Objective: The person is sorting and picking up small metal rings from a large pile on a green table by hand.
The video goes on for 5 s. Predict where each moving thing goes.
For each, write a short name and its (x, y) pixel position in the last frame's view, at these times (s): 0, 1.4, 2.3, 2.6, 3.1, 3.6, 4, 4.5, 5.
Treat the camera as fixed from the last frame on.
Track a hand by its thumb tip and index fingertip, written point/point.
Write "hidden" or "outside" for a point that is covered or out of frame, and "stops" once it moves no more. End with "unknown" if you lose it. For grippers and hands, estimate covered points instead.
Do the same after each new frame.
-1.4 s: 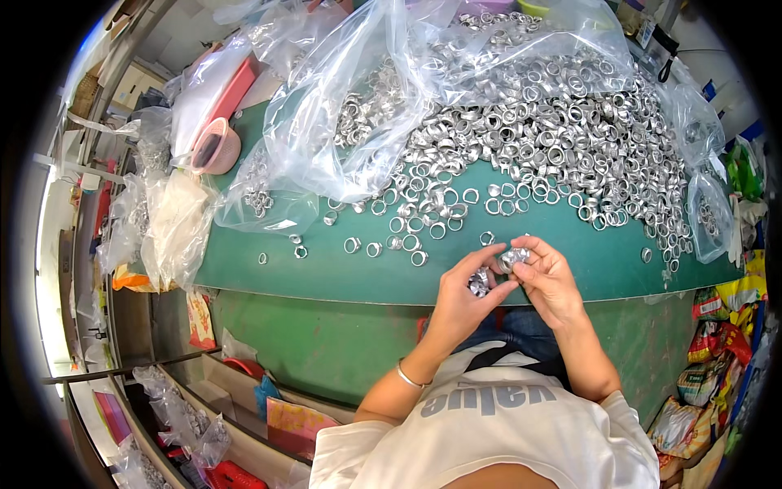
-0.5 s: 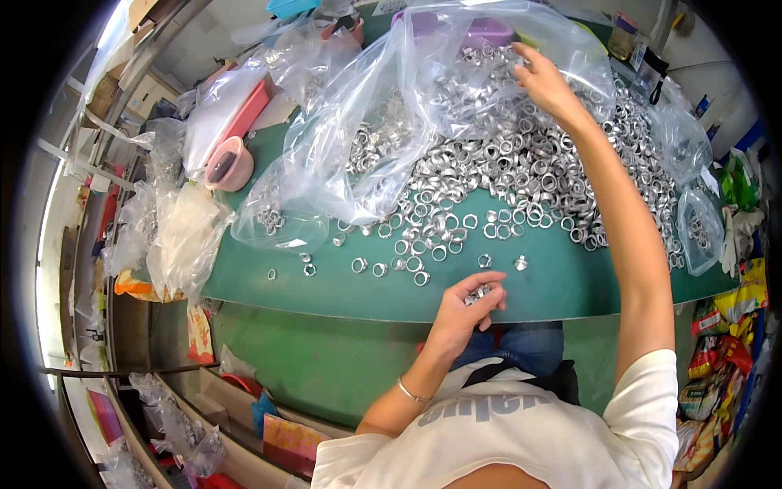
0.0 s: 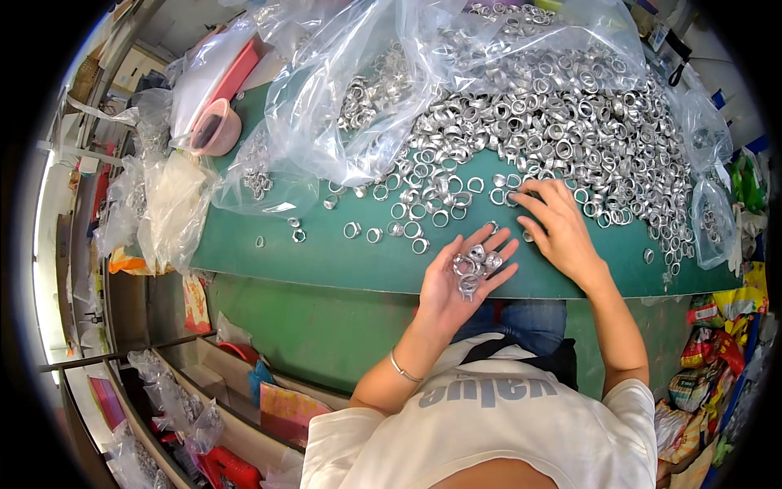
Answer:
handful of silver rings: (474, 269) (471, 293) (469, 279) (502, 250) (390, 147) hidden hidden hidden hidden
left hand: (459, 235)/(488, 226) (473, 256)/(489, 259) (452, 247)/(479, 233) (502, 262)/(504, 225) (366, 134)/(380, 120) (469, 200)/(470, 176) (442, 227)/(447, 199) (462, 222)/(481, 200) (517, 285)/(545, 259)
right hand: (524, 220)/(518, 199) (533, 193)/(524, 179) (516, 236)/(502, 219) (513, 246)/(495, 217) (551, 228)/(538, 203) (505, 198)/(502, 165) (508, 212)/(508, 190) (556, 232)/(563, 212) (548, 217)/(554, 199)

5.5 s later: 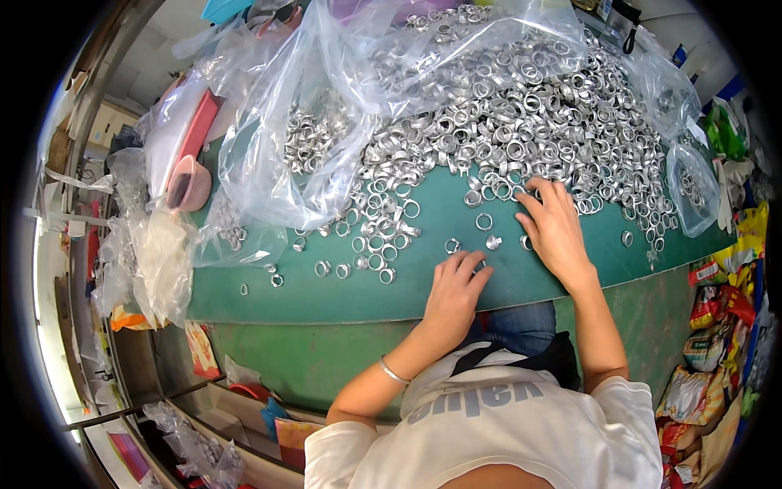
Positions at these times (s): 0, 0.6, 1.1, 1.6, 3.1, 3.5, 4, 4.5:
silver metal ring: (479, 263) (481, 272) (464, 283) hidden hidden hidden hidden hidden
silver metal ring: hidden hidden hidden hidden hidden (487, 265) (526, 256) (516, 264)
left hand: (469, 292)/(488, 269) (481, 289)/(480, 251) (483, 334)/(495, 321) (468, 313)/(485, 313) (507, 243)/(528, 210) (436, 241)/(444, 212) (431, 251)/(447, 226) (432, 262)/(449, 236)
right hand: (525, 216)/(524, 198) (506, 276)/(499, 255) (480, 305)/(474, 266) (486, 357)/(479, 349) (515, 250)/(537, 204) (528, 241)/(534, 214) (526, 259)/(527, 230) (543, 220)/(548, 212)

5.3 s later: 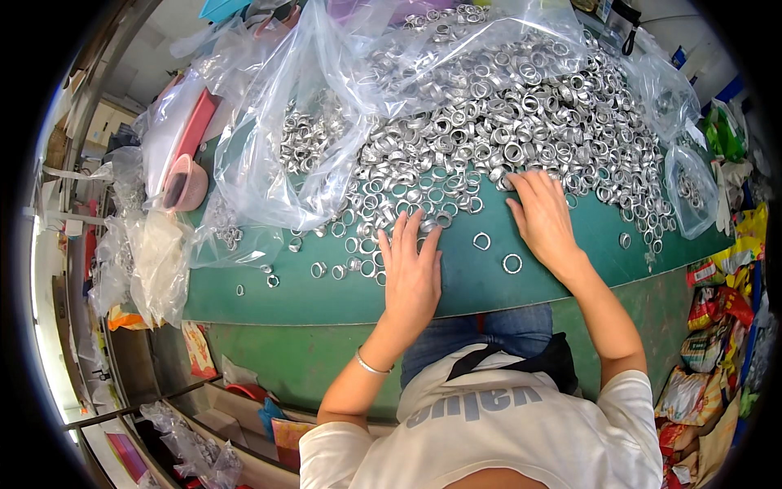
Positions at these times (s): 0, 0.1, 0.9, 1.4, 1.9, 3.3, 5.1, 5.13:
left hand: (433, 255)/(438, 227) (442, 249)/(447, 220) (496, 219)/(503, 210) (487, 265)/(504, 241) (497, 330)/(507, 320) (496, 286)/(512, 269) (481, 309)/(501, 302) (483, 311)/(501, 303)
right hand: (513, 203)/(511, 180) (517, 212)/(514, 190) (555, 194)/(556, 181) (541, 251)/(544, 232) (541, 258)/(543, 228) (569, 214)/(575, 198) (488, 347)/(477, 339) (486, 332)/(476, 323)

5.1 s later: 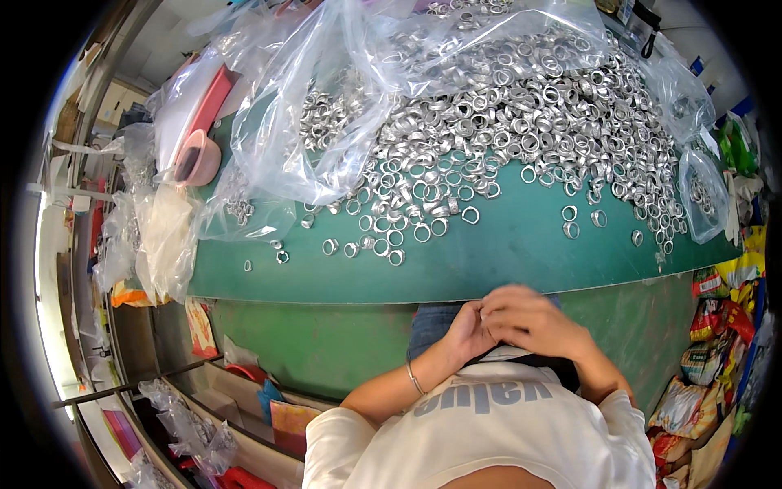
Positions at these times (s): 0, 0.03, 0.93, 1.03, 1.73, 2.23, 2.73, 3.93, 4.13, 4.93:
handful of silver rings: (487, 319) (487, 319) (481, 332) (478, 328) (483, 337) (483, 338) (485, 335) hidden hidden (438, 252)
left hand: (491, 297)/(512, 291) (493, 299)/(512, 293) (491, 308)/(502, 315) (496, 312)/(504, 313) (497, 316)/(509, 313) (502, 316)/(517, 306) (500, 314)/(515, 306) (425, 211)/(427, 185) (423, 200)/(425, 174) (441, 227)/(444, 217)
right hand: (498, 334)/(488, 325) (497, 319)/(488, 308) (459, 245)/(446, 216) (462, 236)/(447, 211) (441, 261)/(419, 228) (415, 153)/(403, 119) (454, 181)/(444, 154) (468, 200)/(462, 185) (493, 198)/(493, 190) (515, 225)/(514, 218)

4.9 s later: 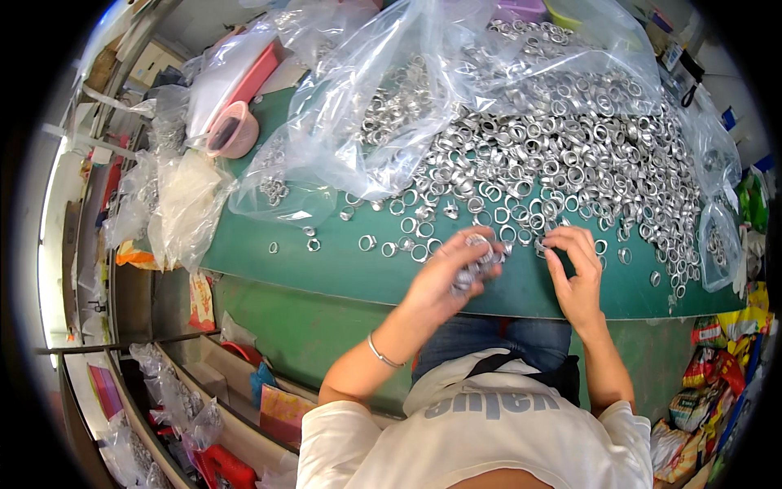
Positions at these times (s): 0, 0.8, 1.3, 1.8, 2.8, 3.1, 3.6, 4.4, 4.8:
handful of silver rings: (474, 265) (490, 235) (548, 258) (592, 262) hidden hidden hidden hidden hidden
left hand: (481, 242)/(484, 232) (485, 196)/(499, 193) (562, 260)/(566, 219) (554, 287)/(578, 254) (527, 266)/(542, 228) (517, 249)/(528, 226) (510, 251)/(518, 226) (528, 288)/(544, 265) (507, 270)/(515, 239)
right hand: (550, 250)/(550, 243) (556, 246)/(559, 220) (566, 238)/(555, 212) (609, 240)/(601, 229) (670, 192)/(675, 170) (559, 253)/(561, 231) (591, 234)/(599, 222) (597, 238)/(598, 226) (572, 209)/(568, 216)

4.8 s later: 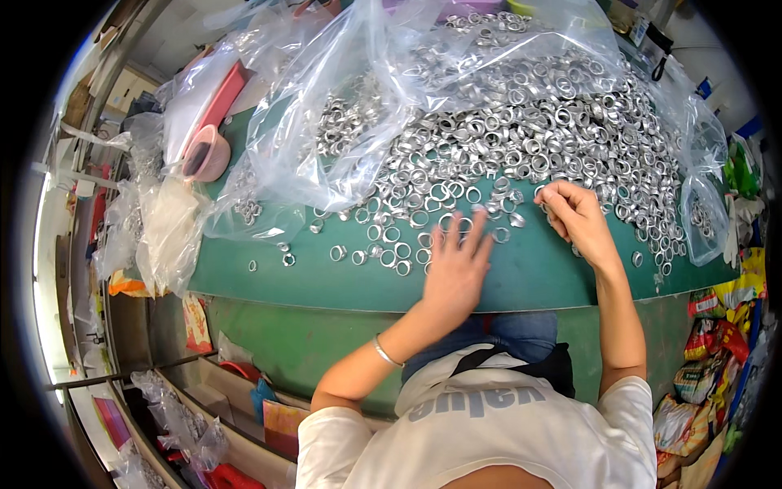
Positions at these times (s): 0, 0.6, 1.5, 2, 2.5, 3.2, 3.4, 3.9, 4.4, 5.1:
few silver rings: hidden hidden hidden (454, 195) (478, 275) hidden hidden hidden hidden hidden
silver metal ring: hidden hidden hidden hidden hidden hidden hidden (394, 249) (388, 228) (392, 249)
left hand: (482, 266)/(487, 234) (452, 224)/(451, 194) (429, 195)/(434, 172) (444, 207)/(454, 199) (467, 240)/(481, 235) (370, 150)/(379, 132) (360, 166)/(364, 153) (397, 259)/(397, 238) (384, 235)/(386, 220) (389, 221)/(400, 209)
right hand: (541, 198)/(538, 205) (488, 186)/(488, 174) (470, 186)/(465, 171) (489, 195)/(483, 186) (482, 231)/(470, 199) (460, 213)/(456, 197) (424, 210)/(420, 195) (460, 184)/(453, 177) (454, 219)/(444, 215) (398, 189)/(394, 182)

